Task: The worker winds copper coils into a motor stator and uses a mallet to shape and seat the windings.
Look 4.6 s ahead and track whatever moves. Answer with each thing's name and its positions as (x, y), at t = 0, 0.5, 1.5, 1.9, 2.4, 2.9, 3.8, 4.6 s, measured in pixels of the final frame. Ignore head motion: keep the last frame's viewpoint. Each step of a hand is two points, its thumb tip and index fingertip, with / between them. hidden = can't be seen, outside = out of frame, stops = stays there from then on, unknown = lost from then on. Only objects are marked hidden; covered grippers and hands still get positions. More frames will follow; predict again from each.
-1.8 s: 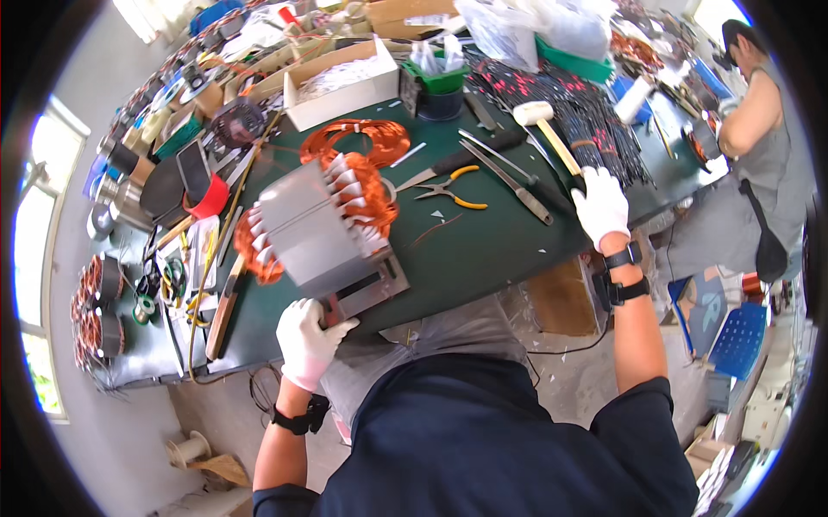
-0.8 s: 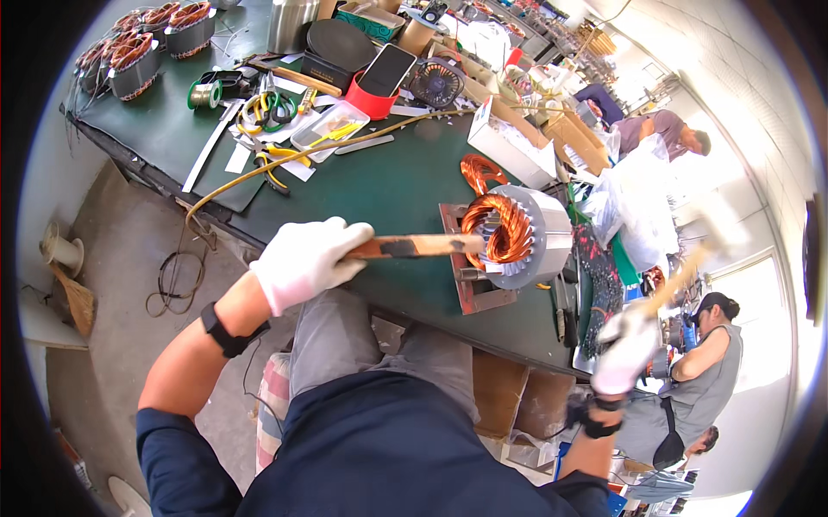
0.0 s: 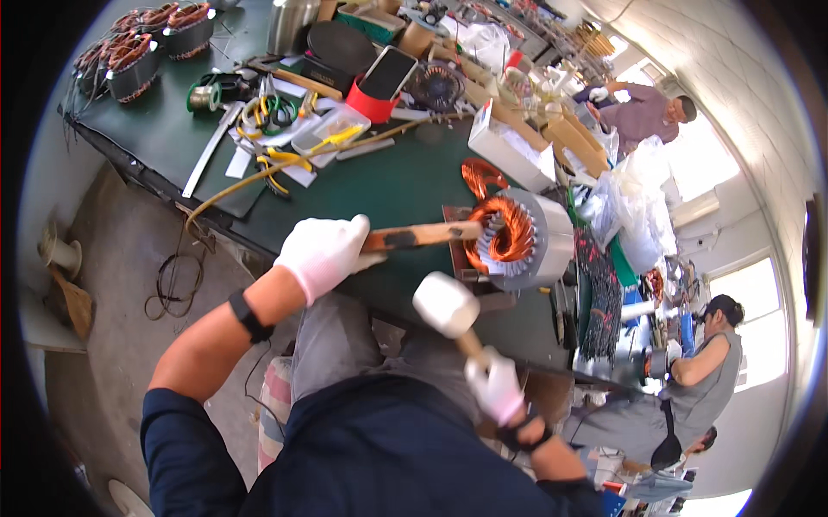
steel motor stator with copper windings: (524, 239) (524, 239) (507, 232) (519, 221) (519, 221) (519, 221) (468, 205) (485, 244)
rusty metal stator stand: (476, 278) (476, 278) (493, 293) (479, 276) (479, 276) (479, 276) (473, 281) (463, 298)
white-headed mallet: (466, 336) (701, 424) (570, 341) (531, 312) (529, 302) (521, 287) (592, 311) (592, 311)
flat wooden stick: (401, 238) (409, 247) (539, 301) (512, 291) (496, 314) (505, 337) (373, 185) (373, 185)
left hand: (377, 260)/(350, 240) (382, 271)/(356, 253) (471, 316)/(481, 289) (515, 341)/(532, 337) (512, 335)/(513, 333) (514, 368)/(520, 360) (445, 298)/(458, 272) (441, 227)/(457, 214)
right hand: (479, 371)/(486, 369) (614, 364)/(602, 367) (531, 380)/(530, 362) (528, 370)/(532, 354) (569, 342)/(572, 339) (542, 339)/(546, 333) (539, 326)/(541, 321) (499, 257)/(503, 236)

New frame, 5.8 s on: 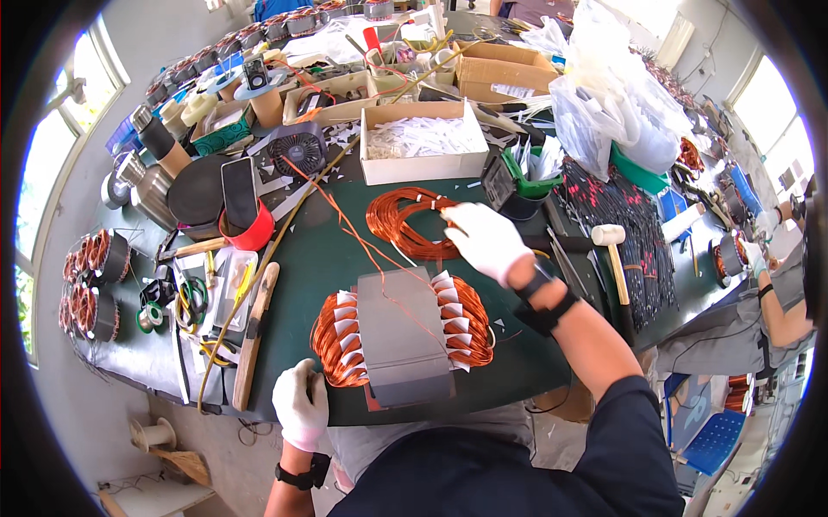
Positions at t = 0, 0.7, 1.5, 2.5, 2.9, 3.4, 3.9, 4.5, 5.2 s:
bundle of copper wire coils: (417, 222) (473, 189) (527, 299) stops
single copper wire coil: hidden hidden hidden (491, 425) (486, 410) (454, 439) (466, 409) (463, 416) (487, 403)
left hand: (314, 377)/(312, 365) (304, 370)/(302, 363) (269, 360)/(274, 348) (472, 411)/(473, 413) (451, 409)/(442, 418) (407, 449)/(406, 452) (431, 426)/(433, 414) (415, 421)/(428, 433) (448, 424)/(457, 438)
right hand: (454, 230)/(453, 215) (493, 190)/(493, 175) (547, 273)/(549, 272) (524, 403)/(526, 382) (461, 256)/(449, 261) (452, 298)/(452, 300) (483, 387)/(478, 376) (484, 414)/(469, 399) (478, 435)/(484, 430)

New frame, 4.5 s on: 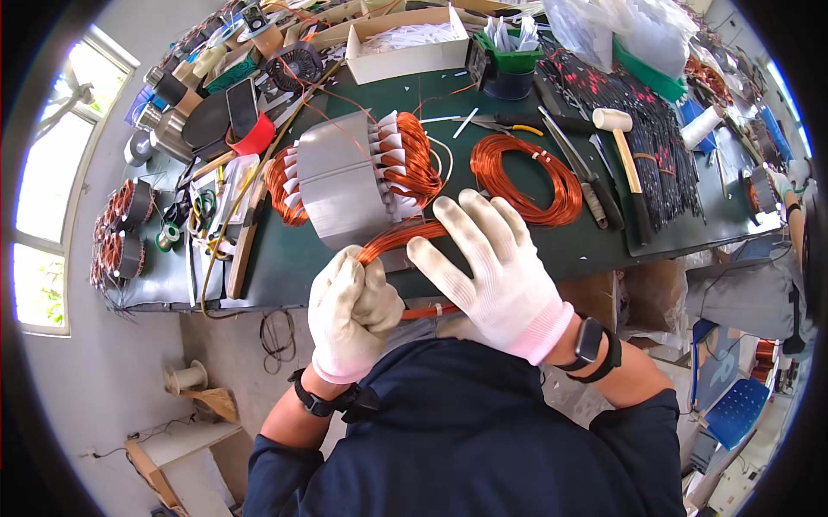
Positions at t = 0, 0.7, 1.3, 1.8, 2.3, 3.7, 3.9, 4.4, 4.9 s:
single copper wire coil: (414, 269) (448, 261) (425, 259) (430, 263) (436, 303) (450, 266) (462, 253) (425, 171) (455, 193)
left hand: (349, 259)/(370, 283) (388, 269)/(402, 292) (342, 256)/(370, 267) (346, 262)/(374, 266) (432, 303)/(425, 286) (388, 285)/(390, 247) (318, 285)/(325, 262) (313, 280)/(318, 261) (325, 259)/(325, 254)
right hand: (454, 284)/(417, 243) (450, 314)/(454, 305) (612, 272)/(605, 272) (638, 267)/(643, 252) (448, 291)/(413, 261) (441, 316)/(417, 227) (458, 303)/(448, 221) (410, 217)/(432, 155) (394, 207)/(434, 149)

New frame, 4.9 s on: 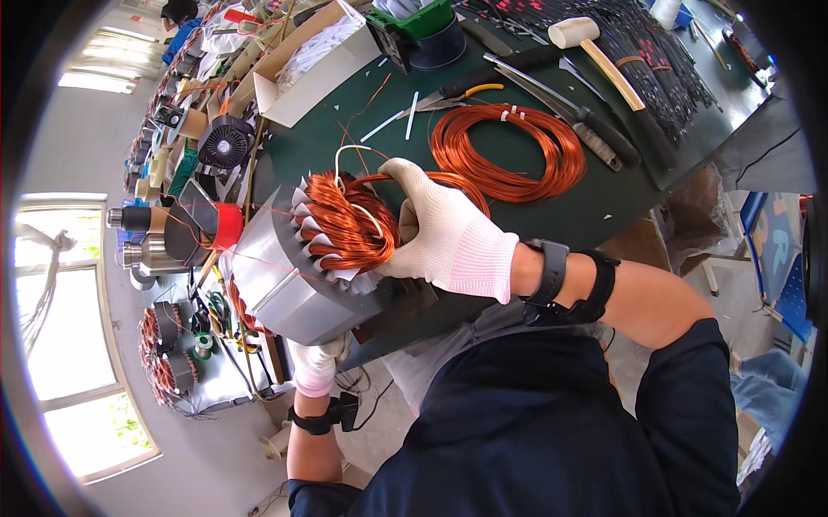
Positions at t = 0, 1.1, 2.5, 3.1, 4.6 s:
steel motor stator with copper windings: (308, 261) (309, 259) (370, 175) (404, 141) (408, 138)
single copper wire coil: (433, 207) (393, 263) (390, 225) (429, 204) (424, 194)
left hand: (331, 337)/(336, 319) (352, 330)/(315, 284) (306, 271)/(295, 252) (304, 271)/(303, 238) (312, 256)/(310, 243)
right hand: (368, 265)/(385, 172) (398, 265)/(353, 186) (499, 137)/(483, 122) (540, 120)/(521, 95) (560, 91)/(538, 77)

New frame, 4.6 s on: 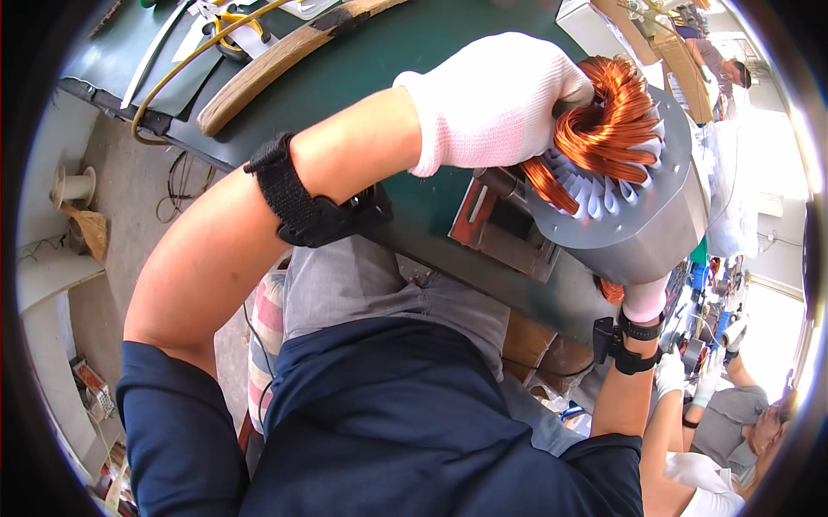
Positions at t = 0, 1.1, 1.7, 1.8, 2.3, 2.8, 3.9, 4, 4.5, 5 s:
steel motor stator with copper windings: (621, 174) (558, 145) (617, 168) (621, 168) (628, 170) stops
single copper wire coil: (550, 185) (468, 147) (526, 178) (538, 179) (553, 186) (530, 180) (544, 181) stops
black-handled blade tool: hidden (653, 217) (667, 260) (664, 273) (663, 284) (662, 296) hidden hidden hidden hidden
left hand: (543, 119)/(560, 115) (503, 84)/(532, 61) (543, 122)/(553, 107) (545, 115)/(558, 105) (550, 117)/(569, 102) (563, 126)/(577, 114) (537, 111)/(546, 107) (539, 114)/(549, 109) (547, 121)/(552, 113) (548, 120)/(547, 113)
right hand: (633, 248)/(638, 230) (651, 233)/(656, 223) (663, 264)/(672, 249) (662, 280)/(671, 265) (674, 271)/(678, 239) (664, 304)/(669, 285) (665, 264)/(665, 240) (664, 267)/(668, 236) (666, 274)/(673, 244) (656, 263)/(658, 233)

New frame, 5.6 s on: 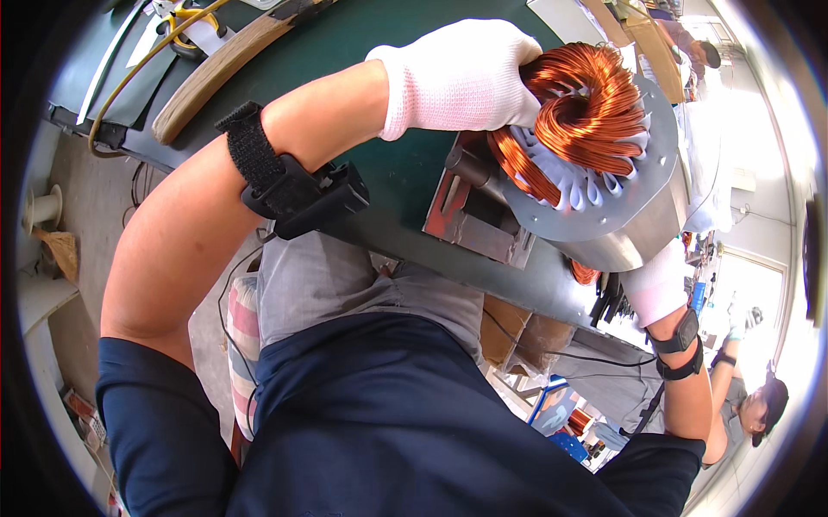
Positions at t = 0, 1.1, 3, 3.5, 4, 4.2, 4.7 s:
steel motor stator with copper windings: (602, 162) (579, 152) (583, 151) (595, 159) (614, 157) stops
rusty metal stator stand: (477, 217) (477, 217) (477, 217) (513, 246) (475, 248) (502, 239) (502, 239)
single copper wire coil: (524, 168) (498, 164) hidden hidden hidden hidden hidden
left hand: (529, 103)/(526, 72) (516, 102)/(531, 90) (478, 67)/(509, 81) (461, 247)/(483, 190) (357, 192)/(364, 152) (333, 166)/(334, 141) (348, 151)/(370, 118)
right hand: (621, 240)/(625, 220) (625, 256)/(643, 243) (606, 140)/(612, 161) (529, 260)/(572, 218) (567, 261)/(585, 225) (655, 176)/(663, 162) (689, 160)/(688, 163)

